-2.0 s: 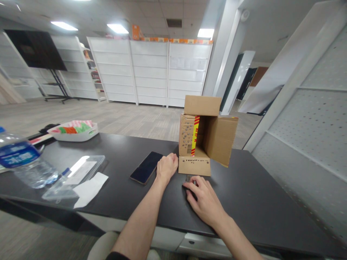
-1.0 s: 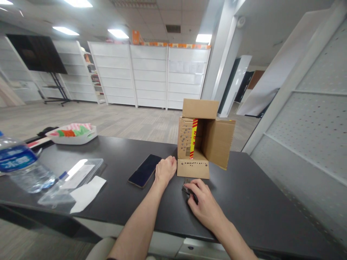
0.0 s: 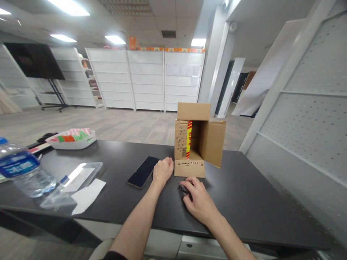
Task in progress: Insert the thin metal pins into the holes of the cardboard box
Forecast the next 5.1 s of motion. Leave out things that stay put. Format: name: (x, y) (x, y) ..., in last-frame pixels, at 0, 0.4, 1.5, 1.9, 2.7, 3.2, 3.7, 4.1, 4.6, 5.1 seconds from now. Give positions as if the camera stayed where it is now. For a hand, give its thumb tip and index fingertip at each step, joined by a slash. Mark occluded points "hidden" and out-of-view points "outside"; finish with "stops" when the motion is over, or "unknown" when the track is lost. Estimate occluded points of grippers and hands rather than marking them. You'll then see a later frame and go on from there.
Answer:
left hand: (171, 159)/(170, 165) (171, 160)/(170, 166) (173, 175)/(170, 180) (173, 174)/(171, 179) (172, 171)/(169, 178) (168, 163)/(166, 167) stops
right hand: (190, 195)/(180, 185) (185, 193)/(179, 184) (184, 193)/(179, 188) (185, 193)/(180, 188) (185, 192)/(179, 185) (185, 191)/(179, 185) (182, 188)/(178, 185) (184, 179)/(179, 179) (188, 162)/(183, 162) (184, 163)/(180, 164)

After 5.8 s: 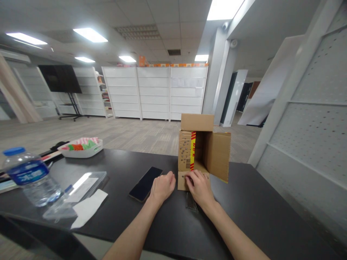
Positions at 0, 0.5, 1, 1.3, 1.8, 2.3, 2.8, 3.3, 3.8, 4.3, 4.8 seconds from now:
right hand: (188, 177)/(186, 178) (189, 208)/(185, 198) (189, 209)/(184, 199) (187, 207)/(184, 201) (190, 193)/(186, 194) (192, 174)/(188, 175) (189, 175)/(187, 176) (190, 181)/(188, 181) (189, 205)/(187, 199) (188, 209)/(185, 201) (187, 206)/(184, 200)

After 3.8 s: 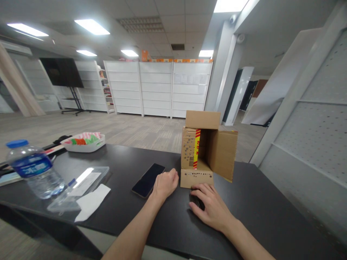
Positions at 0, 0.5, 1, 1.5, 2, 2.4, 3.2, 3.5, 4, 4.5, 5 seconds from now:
thin metal pin: hidden hidden hidden (193, 182) (194, 172) (192, 172) hidden hidden hidden hidden hidden
right hand: (192, 203)/(190, 197) (191, 206)/(188, 198) (190, 203)/(187, 197) (196, 184)/(191, 184) (199, 171)/(195, 170) (194, 174)/(192, 174) (195, 187)/(192, 186) (195, 199)/(192, 196) (193, 205)/(190, 198) (191, 204)/(188, 198) (194, 190)/(190, 191)

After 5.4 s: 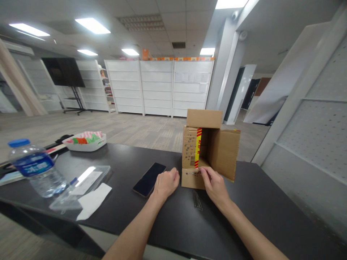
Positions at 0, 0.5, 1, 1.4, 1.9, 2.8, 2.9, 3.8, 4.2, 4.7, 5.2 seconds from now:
right hand: (202, 171)/(198, 171) (199, 172)/(195, 172) (197, 174)/(197, 175) (198, 191)/(195, 191) (197, 201)/(193, 199) (194, 202)/(189, 197) (194, 200)/(189, 197) (195, 203)/(190, 194) (188, 207)/(186, 196) (178, 203)/(178, 196) (183, 201)/(181, 199)

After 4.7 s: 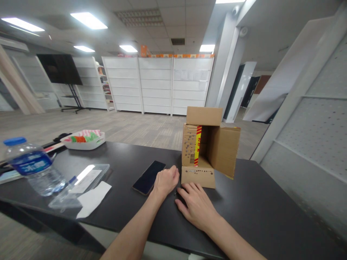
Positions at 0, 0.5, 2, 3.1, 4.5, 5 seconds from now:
thin metal pin: (176, 191) hidden (197, 167) (196, 173) hidden hidden
right hand: (178, 200)/(178, 194) (183, 199)/(181, 197) (201, 167)/(197, 168) (199, 176)/(197, 176) (196, 204)/(190, 194) (197, 188)/(194, 191)

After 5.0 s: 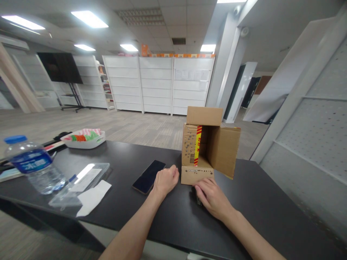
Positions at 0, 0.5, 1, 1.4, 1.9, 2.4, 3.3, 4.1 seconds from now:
thin metal pin: (195, 186) (201, 168) (197, 168) (198, 171) hidden hidden hidden hidden
right hand: (197, 188)/(193, 191) (206, 168)/(201, 167) (201, 171)/(198, 169) (201, 173)/(199, 173) (199, 191)/(192, 187) (198, 194)/(191, 190) (196, 194)/(190, 191) (188, 199)/(189, 193)

